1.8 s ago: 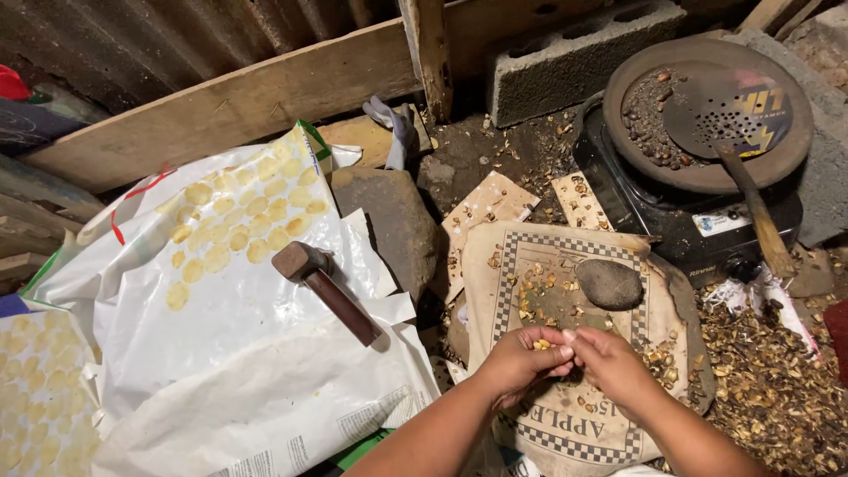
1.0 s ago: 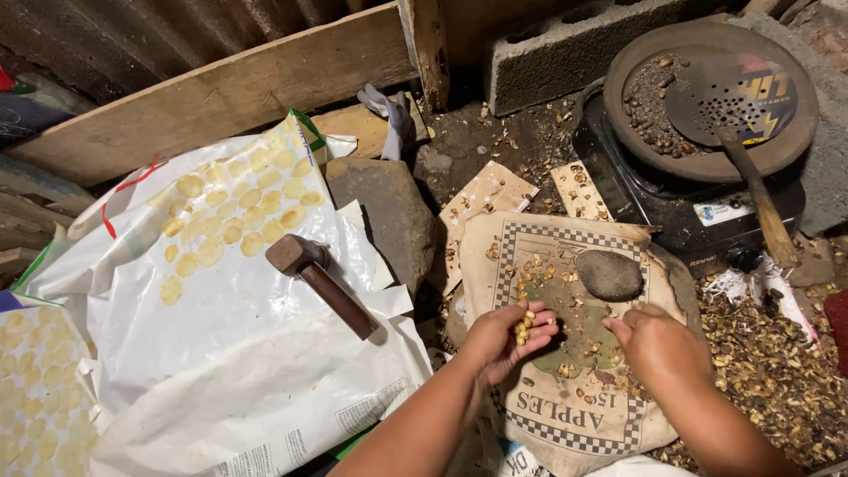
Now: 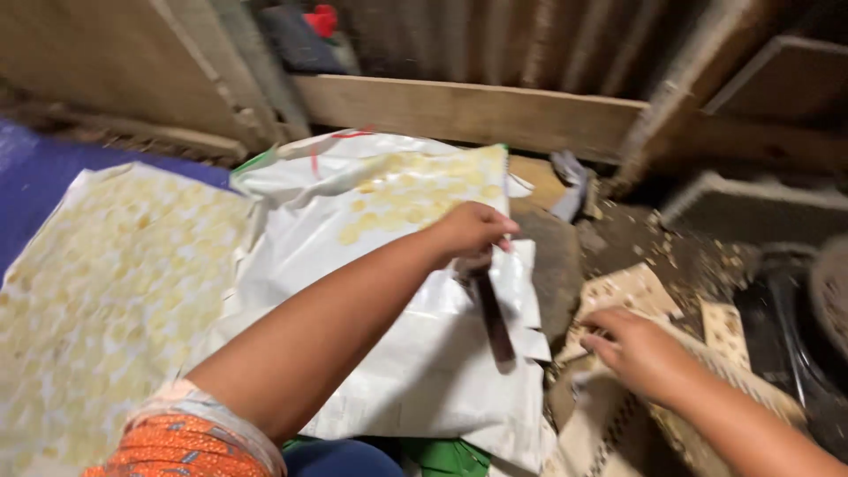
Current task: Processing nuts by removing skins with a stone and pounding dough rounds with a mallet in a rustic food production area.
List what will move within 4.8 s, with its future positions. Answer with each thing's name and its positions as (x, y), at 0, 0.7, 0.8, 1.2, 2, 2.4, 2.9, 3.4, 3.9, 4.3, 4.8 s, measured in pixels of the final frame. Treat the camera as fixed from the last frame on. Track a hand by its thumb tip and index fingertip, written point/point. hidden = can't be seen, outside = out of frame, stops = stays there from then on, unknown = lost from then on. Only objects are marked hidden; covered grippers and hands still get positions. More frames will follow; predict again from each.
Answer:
wooden-handled mallet: (485, 298) (441, 263) (427, 231) (402, 234) (404, 247) (406, 243) (395, 232) (380, 243) (386, 202) (381, 222) (372, 248)
left hand: (508, 229)/(514, 236) (393, 237)/(392, 240) (399, 238)/(395, 242) (362, 247)/(363, 241) (366, 245)/(368, 237) (351, 253)/(351, 247) (357, 248)/(357, 250) (340, 265)/(342, 252) (361, 244)/(360, 237) (345, 254)/(343, 252) (328, 263)/(328, 259)
right hand: (589, 341)/(586, 326) (439, 268)/(458, 268) (428, 237)/(442, 242) (401, 242)/(421, 238) (405, 258)/(426, 252) (406, 253)/(431, 240) (395, 238)/(415, 239) (382, 253)/(404, 249) (388, 222)/(401, 216) (377, 231)/(407, 230) (375, 258)/(397, 255)

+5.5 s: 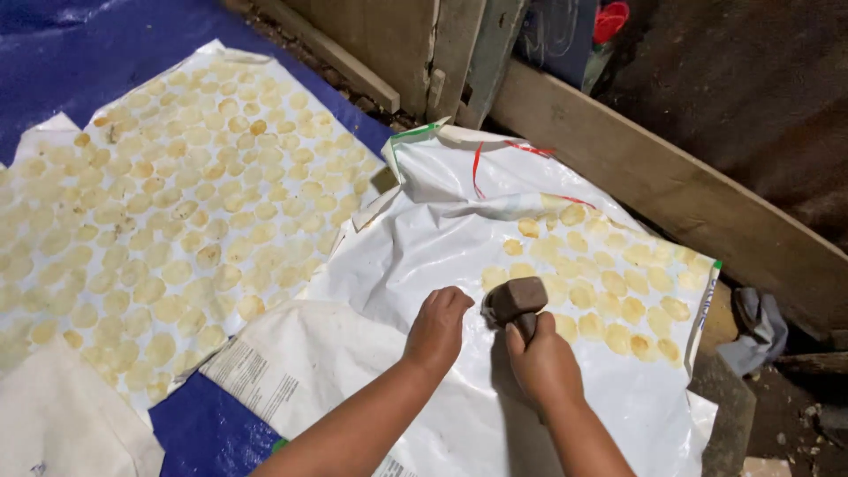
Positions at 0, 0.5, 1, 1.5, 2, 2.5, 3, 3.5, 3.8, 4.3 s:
wooden-handled mallet: (525, 327) (556, 311) (529, 312) (614, 290) (542, 308) (574, 269) (532, 308) (497, 311) (547, 362) (609, 460)
left hand: (463, 307)/(473, 300) (476, 306)/(487, 289) (475, 303)/(475, 296) (495, 307)/(494, 300) (459, 305)/(468, 294) (478, 299)/(472, 299) (455, 301)/(463, 277) (447, 306)/(445, 272) (456, 306)/(445, 271) (518, 211)/(500, 187)
right hand: (517, 326)/(539, 329) (543, 329)/(564, 327) (513, 318)/(538, 321) (589, 299)/(615, 285) (529, 312)/(550, 315) (549, 287)/(573, 269) (515, 308)/(527, 319) (486, 319)/(511, 319) (533, 376)/(556, 379) (590, 468)/(628, 448)

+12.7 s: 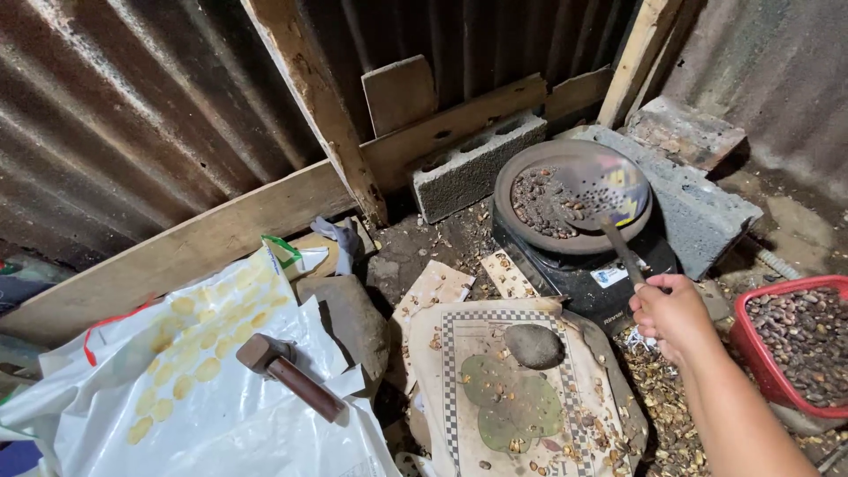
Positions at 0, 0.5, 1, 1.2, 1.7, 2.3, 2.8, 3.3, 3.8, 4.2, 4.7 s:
rounded grey stone: (534, 346) (534, 346) (534, 346) (534, 346) (534, 346) (534, 346) (527, 347) (533, 397) (533, 384) (523, 406) (526, 394)
perforated metal skimmer: (606, 223) (576, 234) (580, 234) (580, 235) (580, 242) (565, 231) (558, 217) stops
scoop of roasted brown nuts: hidden (570, 219) (568, 221) (569, 221) (564, 228) (544, 218) hidden hidden hidden hidden hidden
right hand: (638, 291)/(646, 284) (629, 298)/(631, 291) (630, 304)/(634, 295) (633, 307)/(637, 299) (653, 330)/(654, 316) (665, 322)/(661, 296) (529, 371)/(510, 333) (527, 405)/(521, 365) (516, 382)/(525, 356) (512, 415)/(520, 380) (514, 414)/(506, 376)

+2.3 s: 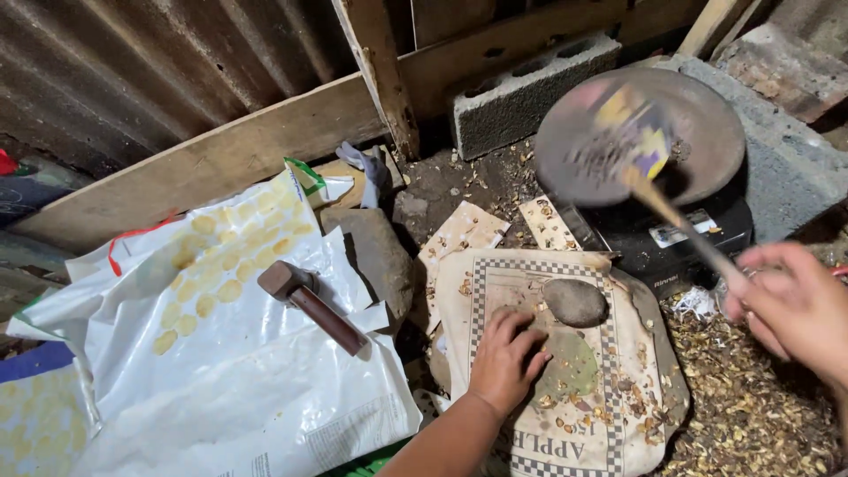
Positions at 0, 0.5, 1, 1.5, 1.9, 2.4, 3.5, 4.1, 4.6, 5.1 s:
rounded grey stone: (574, 302) (567, 303) (568, 354) (569, 342) (554, 361) (560, 350) (567, 348) (543, 323) (540, 342) (543, 342)
perforated metal skimmer: (633, 179) (633, 161) stops
left hand: (547, 353)/(538, 329) (529, 349)/(530, 343) (531, 360)/(525, 329) (525, 354)/(518, 342) (516, 348)/(512, 337) (516, 357)/(517, 334) (510, 360)/(505, 338) (502, 355)/(509, 338) (508, 339)/(508, 327) (512, 333)/(507, 327)
right hand: (742, 293)/(742, 264) (570, 328)/(553, 287) (564, 363)/(561, 321) (555, 339)/(566, 312) (544, 371)/(556, 337) (549, 371)/(543, 331) (564, 351)/(574, 319) (535, 328)/(540, 295) (540, 324)/(546, 293) (542, 334)/(549, 304)

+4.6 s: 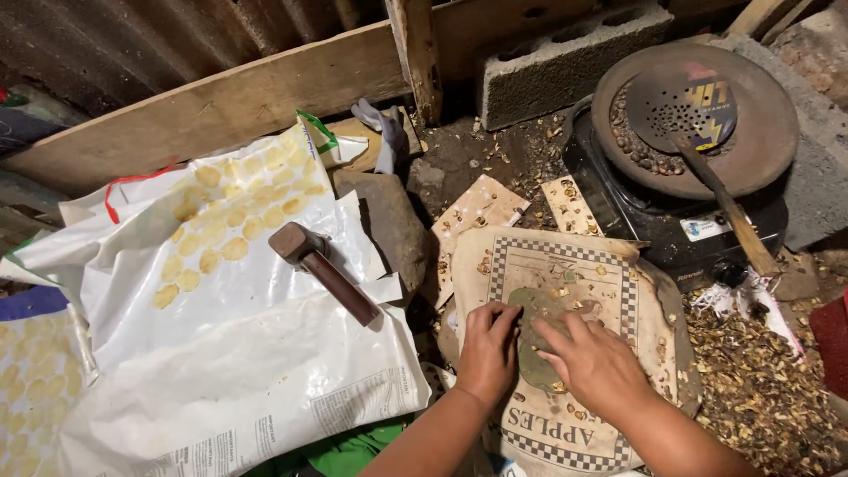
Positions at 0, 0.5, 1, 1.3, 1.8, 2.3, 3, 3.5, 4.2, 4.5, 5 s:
rounded grey stone: (558, 333) (561, 334) (552, 322) (554, 324) (546, 315) (531, 312) (534, 315) (593, 294) stops
handful of peeled yellow kernels: hidden hidden hidden hidden hidden (526, 338) (526, 338) (526, 338) (526, 338) (519, 345) (508, 357)
left hand: (526, 328)/(528, 316) (532, 322)/(526, 316) (510, 340)/(515, 323) (520, 330)/(514, 323) (501, 331)/(498, 325) (527, 365)/(479, 310) (530, 370)/(491, 313) (515, 358)/(501, 320) (488, 315)/(500, 315) (526, 336)/(528, 334) (505, 330)/(523, 340)
right hand: (563, 316)/(570, 284) (565, 327)/(573, 295) (558, 328)/(563, 294) (549, 336)/(564, 303) (536, 320)/(549, 289) (528, 321)/(537, 286) (541, 322)/(536, 291) (558, 360)/(561, 347) (590, 347)/(581, 336) (600, 359)/(598, 352) (561, 331)/(552, 327)

